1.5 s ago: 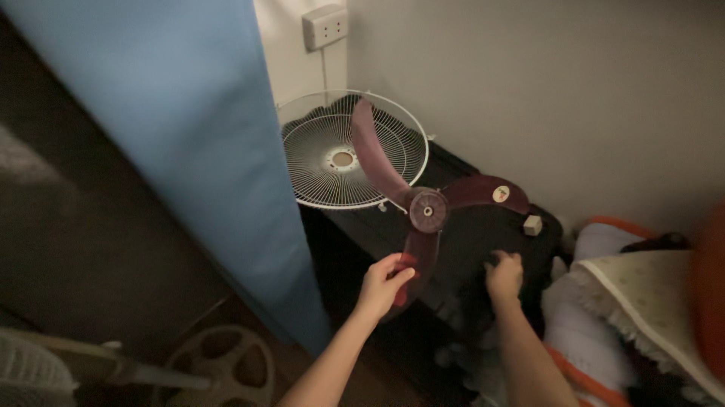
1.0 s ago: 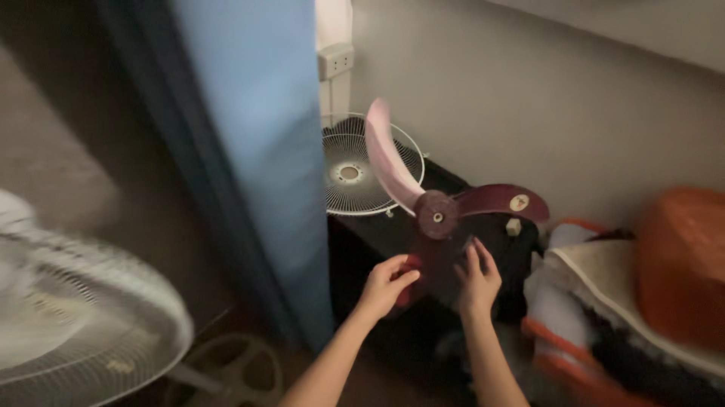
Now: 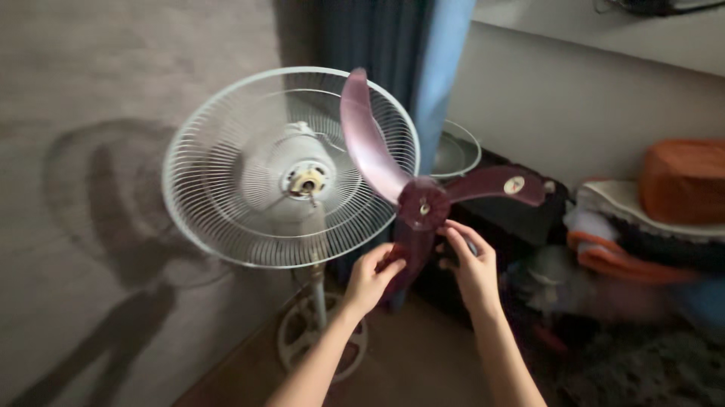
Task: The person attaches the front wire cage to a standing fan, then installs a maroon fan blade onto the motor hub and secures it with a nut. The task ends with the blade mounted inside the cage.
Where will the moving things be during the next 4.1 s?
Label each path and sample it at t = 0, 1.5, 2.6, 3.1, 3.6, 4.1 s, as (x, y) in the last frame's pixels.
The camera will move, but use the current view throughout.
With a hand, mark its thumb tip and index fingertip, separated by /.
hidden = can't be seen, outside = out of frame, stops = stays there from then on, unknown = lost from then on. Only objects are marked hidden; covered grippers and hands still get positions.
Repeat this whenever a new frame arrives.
maroon three-blade fan propeller: (423, 205) (337, 246) (332, 252) (334, 240) (333, 224) (323, 222)
black round blade nut: (459, 246) (374, 255) (361, 267) (360, 259) (353, 238) (346, 235)
left hand: (402, 262)/(403, 252) (335, 262)/(322, 254) (317, 212)/(322, 212) (326, 215)/(330, 215) (313, 220)/(317, 218) (303, 214)/(310, 214)
right hand: (451, 235)/(446, 225) (350, 260)/(352, 246) (336, 264)/(345, 256) (336, 255)/(345, 247) (332, 235)/(340, 228) (324, 234)/(328, 227)

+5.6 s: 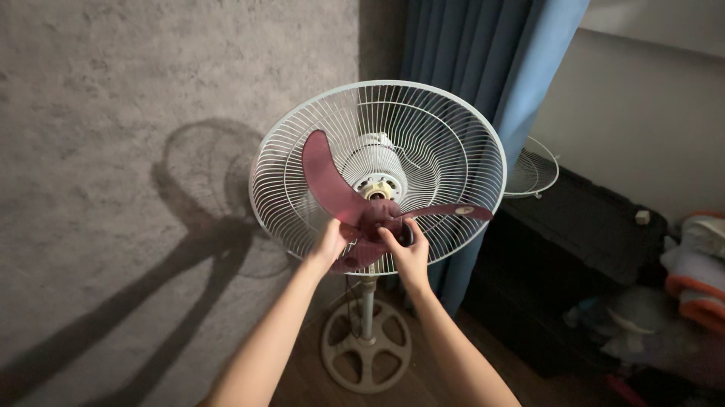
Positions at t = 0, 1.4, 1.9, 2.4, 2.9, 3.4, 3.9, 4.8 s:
black round blade nut: (404, 234) (408, 226) (407, 225) (405, 222) (407, 227) (413, 277) (391, 234) (386, 229)
left hand: (343, 211)/(359, 210) (347, 230)/(329, 197) (284, 134)/(276, 115) (275, 131)/(274, 122) (281, 142)/(264, 118) (275, 204)/(268, 191) (370, 231)/(362, 218) (367, 225)/(364, 223)
right hand: (381, 231)/(389, 224) (388, 229)/(393, 214) (385, 226)/(391, 214) (386, 221)/(390, 210) (387, 225)/(397, 211) (422, 260)/(414, 258) (371, 233)/(402, 228) (370, 237)/(397, 225)

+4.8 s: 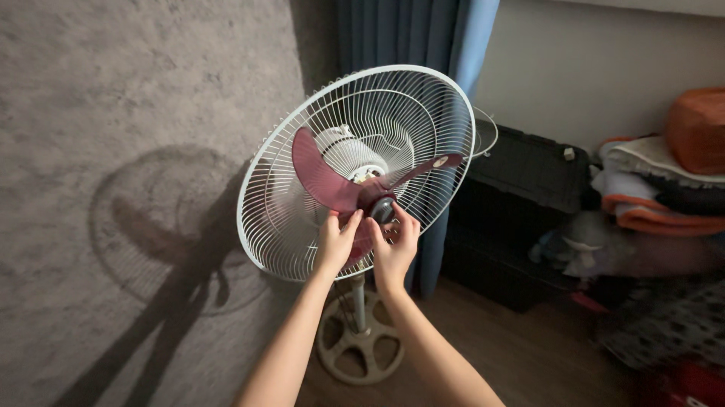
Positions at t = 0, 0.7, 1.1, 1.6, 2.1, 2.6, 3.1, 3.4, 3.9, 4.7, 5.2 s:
right hand: (370, 222)/(392, 204) (369, 219)/(391, 209) (370, 222)/(391, 206) (376, 226)/(391, 207) (378, 228)/(387, 205) (375, 226)/(387, 208) (375, 215)/(389, 218) (373, 215)/(389, 214) (375, 217)/(392, 209) (381, 222)/(392, 203) (399, 199)/(383, 226)

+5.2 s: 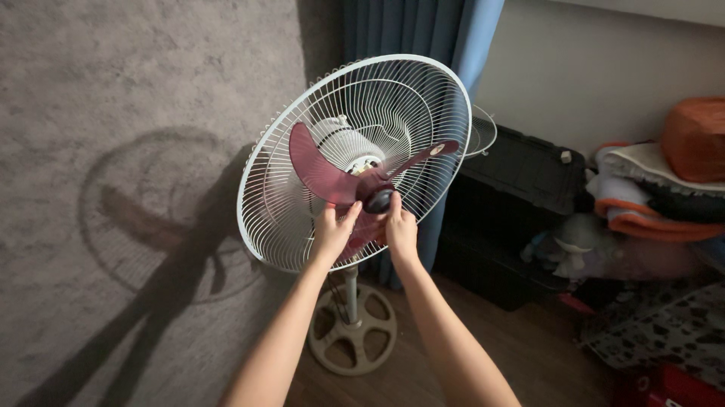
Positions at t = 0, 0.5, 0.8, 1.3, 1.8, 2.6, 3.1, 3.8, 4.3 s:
right hand: (398, 194)/(380, 219) (392, 194)/(382, 210) (375, 214)/(390, 197) (396, 194)/(380, 224) (384, 199)/(385, 207) (380, 199)/(388, 202) (391, 196)/(367, 214) (374, 198)/(379, 206) (389, 194)/(387, 205)

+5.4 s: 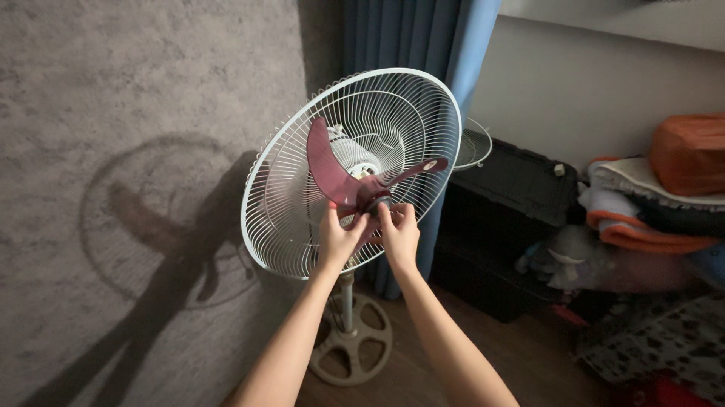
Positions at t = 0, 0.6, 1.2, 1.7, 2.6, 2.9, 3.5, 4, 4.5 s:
black round blade nut: (381, 207) (379, 207) (389, 223) (387, 223) (379, 204) (379, 206) (380, 208) (383, 204) (384, 203)
left hand: (365, 214)/(349, 200) (356, 209)/(349, 204) (359, 209)/(350, 201) (357, 225)/(343, 216) (345, 215)/(334, 208) (356, 213)/(349, 202) (363, 214)/(352, 207) (371, 211)/(354, 200) (366, 209)/(355, 200)
right hand: (382, 205)/(389, 208) (393, 199)/(382, 219) (376, 213)/(385, 209) (398, 211)/(388, 205) (378, 207)/(388, 202) (376, 212)/(390, 205) (383, 205)/(385, 212) (382, 214)/(392, 209) (383, 219)/(384, 201)

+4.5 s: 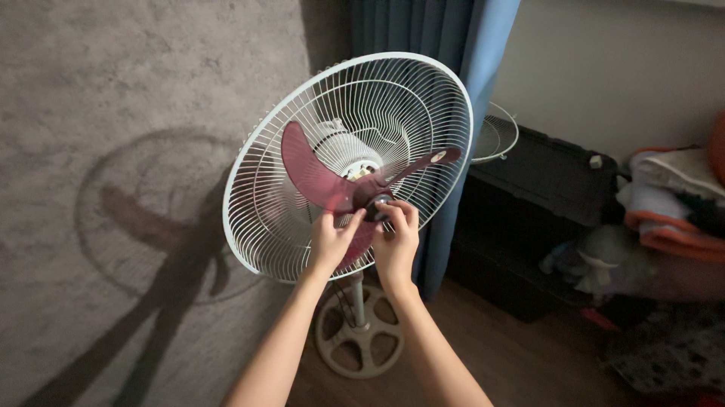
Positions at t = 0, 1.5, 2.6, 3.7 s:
black round blade nut: (381, 207) (383, 208) (384, 207) (366, 212)
left hand: (362, 212)/(351, 201) (369, 215)/(353, 203) (364, 213)/(353, 206) (342, 205)/(344, 216)
right hand: (380, 224)/(380, 204) (381, 223)/(392, 202) (381, 211)/(392, 214) (360, 229)/(371, 212)

